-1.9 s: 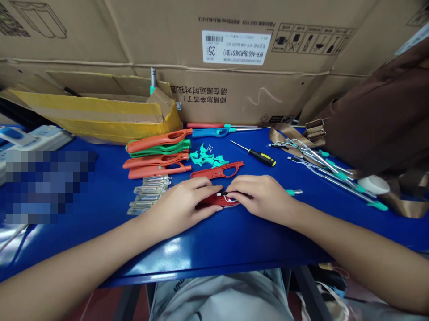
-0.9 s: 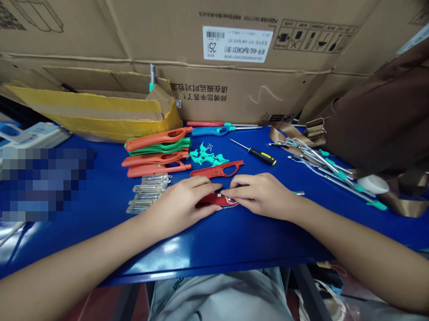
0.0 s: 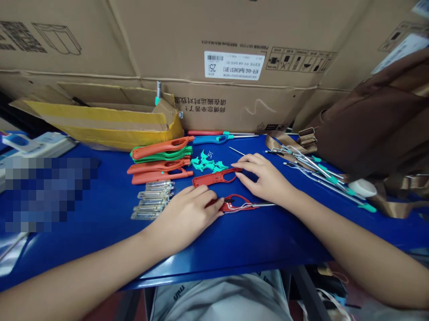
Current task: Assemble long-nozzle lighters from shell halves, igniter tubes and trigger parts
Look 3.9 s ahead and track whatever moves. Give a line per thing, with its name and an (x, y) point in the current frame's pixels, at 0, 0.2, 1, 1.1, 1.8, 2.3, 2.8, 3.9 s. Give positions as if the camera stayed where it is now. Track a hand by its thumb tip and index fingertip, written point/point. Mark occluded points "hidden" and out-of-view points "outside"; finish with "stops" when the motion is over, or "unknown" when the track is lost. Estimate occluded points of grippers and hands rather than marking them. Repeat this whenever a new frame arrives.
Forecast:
red lighter shell half with wired nozzle: (228, 205) (228, 206) (220, 203) (219, 201) (220, 202) (221, 203) stops
teal plastic trigger: hidden hidden (230, 176) (228, 181) (225, 198) (231, 198) (235, 184) (235, 184)
left hand: (222, 212)/(223, 203) (218, 212)/(222, 203) (218, 202)/(223, 197) (219, 199)/(221, 187) (219, 202)/(226, 194) (215, 201)/(218, 199) (216, 207)/(220, 198) (217, 210)/(228, 208)
right hand: (238, 173)/(230, 169) (233, 169)/(228, 166) (239, 178)/(238, 181) (238, 183)/(238, 187) (236, 199)/(234, 203) (243, 198)/(242, 203) (246, 188)/(245, 191) (244, 201)/(239, 201)

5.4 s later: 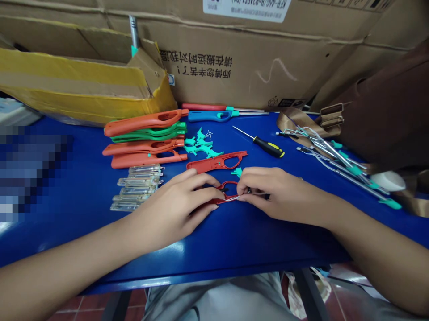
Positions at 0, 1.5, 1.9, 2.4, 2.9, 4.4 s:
left hand: (215, 203)/(227, 201) (216, 204)/(228, 202) (216, 204)/(229, 201) (216, 203)/(229, 201) (216, 204)/(228, 202) (213, 201)/(222, 191)
right hand: (241, 195)/(243, 201) (242, 192)/(243, 198) (243, 192)/(245, 199) (242, 191)/(245, 199) (246, 191)/(246, 198) (254, 194)/(238, 199)

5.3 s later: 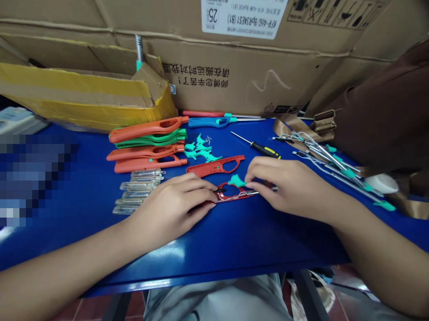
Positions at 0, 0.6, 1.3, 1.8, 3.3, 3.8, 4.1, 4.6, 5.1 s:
teal plastic trigger: (236, 181) (227, 192) stops
left hand: (212, 204)/(220, 203) (213, 205)/(220, 204) (212, 204)/(217, 207) (212, 203)/(218, 206) (211, 203)/(225, 187) (211, 203)/(226, 187) (210, 202)/(221, 184) (209, 202)/(222, 186) (210, 202)/(223, 187)
right hand: (251, 183)/(249, 186) (244, 194)/(242, 198) (237, 194)/(239, 199) (235, 195)/(237, 201) (237, 206)/(240, 201) (239, 203)/(243, 200) (239, 199)/(238, 198) (243, 196)/(244, 195) (243, 191)/(244, 197)

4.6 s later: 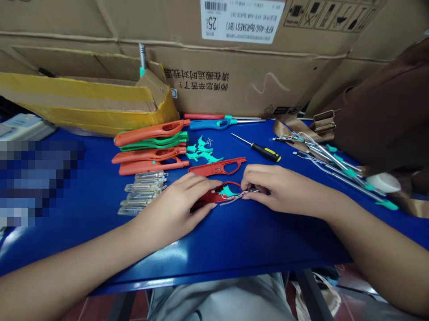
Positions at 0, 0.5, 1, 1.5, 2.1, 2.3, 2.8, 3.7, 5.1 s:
left hand: (212, 203)/(224, 187) (212, 203)/(225, 188) (213, 202)/(225, 188) (214, 203)/(226, 189) (213, 202)/(226, 189) (214, 204)/(226, 190) (214, 204)/(226, 189) (218, 207)/(223, 187) (150, 195)/(152, 197)
right hand: (245, 197)/(246, 195) (244, 191)/(245, 197) (247, 194)/(248, 199) (249, 194)/(252, 201) (250, 198)/(243, 200) (242, 204)/(235, 204) (247, 193)/(247, 192) (244, 199)/(236, 194) (241, 197)/(240, 198)

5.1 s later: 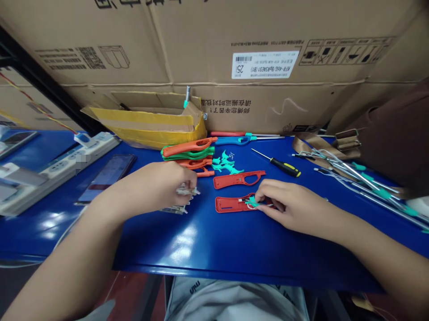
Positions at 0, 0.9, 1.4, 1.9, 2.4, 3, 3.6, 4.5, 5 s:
clear lighter gas tank: (186, 191) (231, 200) (233, 202) stops
left hand: (186, 195)/(188, 197) (237, 205)/(243, 204) (241, 208)/(245, 207) (241, 210)/(245, 209) (240, 211)/(245, 209) (241, 211)/(245, 210) (241, 214)/(245, 212) (242, 206)/(243, 208) (242, 209)/(245, 211)
right hand: (261, 206)/(260, 207) (254, 205)/(255, 207) (255, 205)/(253, 209) (255, 204)/(252, 209) (254, 205)/(251, 209) stops

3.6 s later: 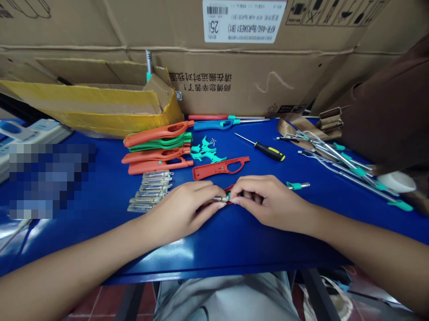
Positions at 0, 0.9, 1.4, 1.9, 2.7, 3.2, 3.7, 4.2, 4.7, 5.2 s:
clear lighter gas tank: (214, 200) (213, 195) (214, 197) (214, 198) (213, 195) (214, 196) (215, 196) (215, 189) (218, 193) (218, 194)
left hand: (222, 207)/(226, 204) (222, 199)/(224, 201) (222, 202)/(227, 203) (223, 204)/(226, 203) (221, 201)/(225, 198) (221, 202)/(226, 199) (223, 201)/(228, 200) (218, 194)/(228, 189) (218, 198)/(233, 189) (218, 198)/(233, 192)
right hand: (235, 199)/(231, 204) (237, 196)/(230, 200) (237, 196)/(230, 201) (237, 197)/(230, 200) (237, 196)/(231, 197) (236, 196)/(230, 200) (237, 197)/(230, 200) (238, 195)/(232, 191) (237, 192)/(233, 195) (235, 193)/(234, 200)

